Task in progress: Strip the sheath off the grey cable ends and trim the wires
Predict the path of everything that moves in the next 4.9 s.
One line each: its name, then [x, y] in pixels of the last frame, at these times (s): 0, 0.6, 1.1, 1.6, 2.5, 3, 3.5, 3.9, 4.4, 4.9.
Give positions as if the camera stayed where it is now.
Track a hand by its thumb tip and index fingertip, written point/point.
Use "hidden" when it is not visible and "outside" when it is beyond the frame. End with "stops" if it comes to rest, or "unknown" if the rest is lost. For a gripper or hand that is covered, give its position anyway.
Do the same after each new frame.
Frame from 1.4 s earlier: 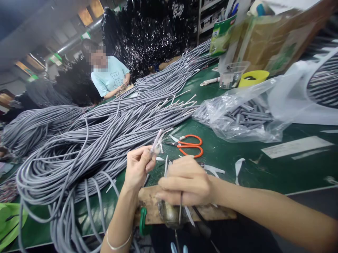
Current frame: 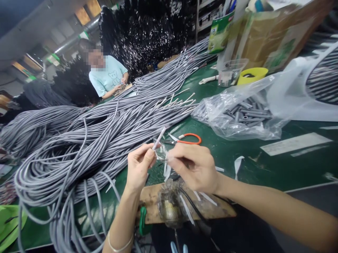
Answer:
grey cable with stripped end: [155, 147] [139, 142] [153, 148] [153, 152] [150, 151] [157, 150] [157, 151] [139, 148] [146, 148] [159, 151]
thin metal pick tool: [166, 161] hidden hidden hidden hidden [173, 165] [177, 164] hidden hidden hidden
left hand: [155, 149]/[160, 148] [138, 143]/[139, 144] [155, 147]/[153, 150] [137, 140]/[136, 146] [145, 147]/[149, 149] [147, 147]/[150, 150] [134, 147]/[136, 150] [143, 148]/[149, 145] [144, 147]/[151, 147] [159, 152]/[165, 152]
right hand: [169, 158]/[169, 167] [151, 169]/[165, 164] [151, 152]/[157, 140] [156, 151]/[160, 140] [172, 137]/[185, 132] [160, 151]/[157, 154] [158, 153]/[158, 158] [153, 154]/[156, 157] [176, 127]/[177, 130] [164, 147]/[163, 150]

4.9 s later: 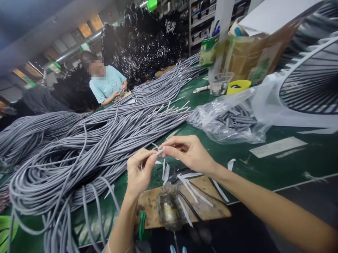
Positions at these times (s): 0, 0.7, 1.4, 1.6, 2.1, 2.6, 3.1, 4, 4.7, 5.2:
grey cable with stripped end: [157, 153] [158, 153] [157, 153] [160, 155] [157, 153] [158, 155] [151, 151] stops
thin metal pick tool: hidden hidden hidden hidden hidden hidden [159, 149] [160, 149] [163, 146] [176, 158]
left hand: [158, 154]/[163, 155] [155, 156]/[162, 155] [153, 155]/[158, 153] [156, 160]/[161, 157] [153, 156]/[155, 152] [153, 157]/[158, 155] [147, 156]/[150, 151] [150, 156]/[152, 151] [152, 157]/[153, 151] [151, 154]/[156, 155]
right hand: [162, 149]/[162, 152] [159, 152]/[171, 158] [158, 153]/[170, 161] [155, 156]/[172, 161] [159, 150]/[167, 158] [157, 146]/[164, 155] [162, 151]/[159, 153] [161, 152]/[159, 151] [166, 143]/[165, 145] [160, 151]/[153, 149]

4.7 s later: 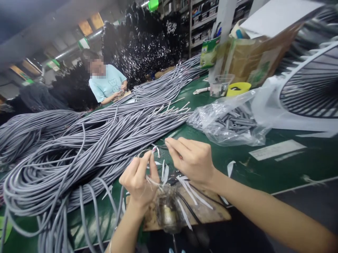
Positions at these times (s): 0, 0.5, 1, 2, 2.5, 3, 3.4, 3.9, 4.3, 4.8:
grey cable with stripped end: [152, 152] [152, 153] [148, 150] [156, 158] [160, 163] [153, 155] [140, 150] [154, 153] [156, 151] [140, 146]
thin metal pick tool: [164, 146] [177, 159] [172, 160] [172, 147] [175, 145] [175, 156] [173, 157] [171, 158] [171, 157] [168, 161]
left hand: [152, 157]/[153, 152] [152, 154]/[156, 155] [146, 150]/[152, 156] [156, 159]/[159, 161] [160, 165]/[163, 170] [153, 154]/[153, 168] [139, 149]/[147, 153] [153, 151]/[157, 150] [152, 155]/[157, 151] [140, 149]/[141, 145]
right hand: [168, 144]/[166, 145] [161, 152]/[154, 149] [163, 155]/[161, 159] [167, 148]/[162, 152] [166, 146]/[163, 149] [164, 155]/[158, 157] [166, 150]/[164, 154] [157, 155]/[156, 154] [159, 158]/[168, 166] [172, 159]/[175, 158]

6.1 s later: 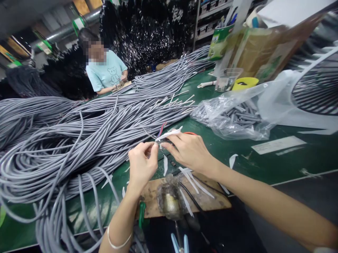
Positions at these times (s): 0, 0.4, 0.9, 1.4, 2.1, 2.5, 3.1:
grey cable with stripped end: [157, 143] [160, 143] [165, 142] [159, 145] [155, 142] [153, 143] [149, 140]
orange-handled scissors: [189, 135] [189, 135] [189, 135] [189, 135] [189, 135] [197, 146] [196, 121]
black metal snips: [168, 141] [176, 143] [181, 135] [180, 137] [177, 152] stops
left hand: [156, 144]/[158, 149] [159, 145]/[161, 148] [171, 145]/[166, 136] [161, 140]/[164, 144] [159, 144]/[154, 143] [155, 143]/[152, 142] [149, 141]/[151, 141]
right hand: [161, 142]/[163, 138] [164, 138]/[166, 145] [168, 136]/[179, 145] [166, 141]/[170, 148] [187, 141]/[186, 137] [191, 146]/[189, 143] [175, 124]/[179, 124]

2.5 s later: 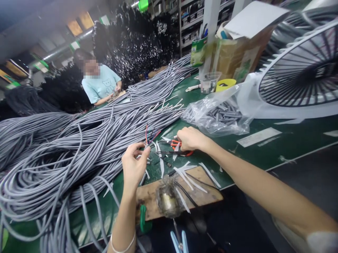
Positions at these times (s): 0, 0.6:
orange-handled scissors: [180, 146] [165, 127]
right hand: [183, 147]/[182, 144] [164, 128]/[168, 128]

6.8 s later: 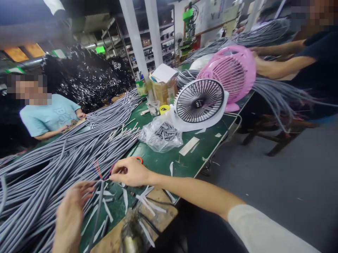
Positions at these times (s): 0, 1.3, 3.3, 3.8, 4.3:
grey cable with stripped end: [102, 182] [91, 185] hidden hidden hidden
right hand: [109, 179]/[111, 180] [121, 163]/[121, 167] [129, 163]/[128, 163] [129, 164]/[127, 164] [128, 165]/[126, 167]

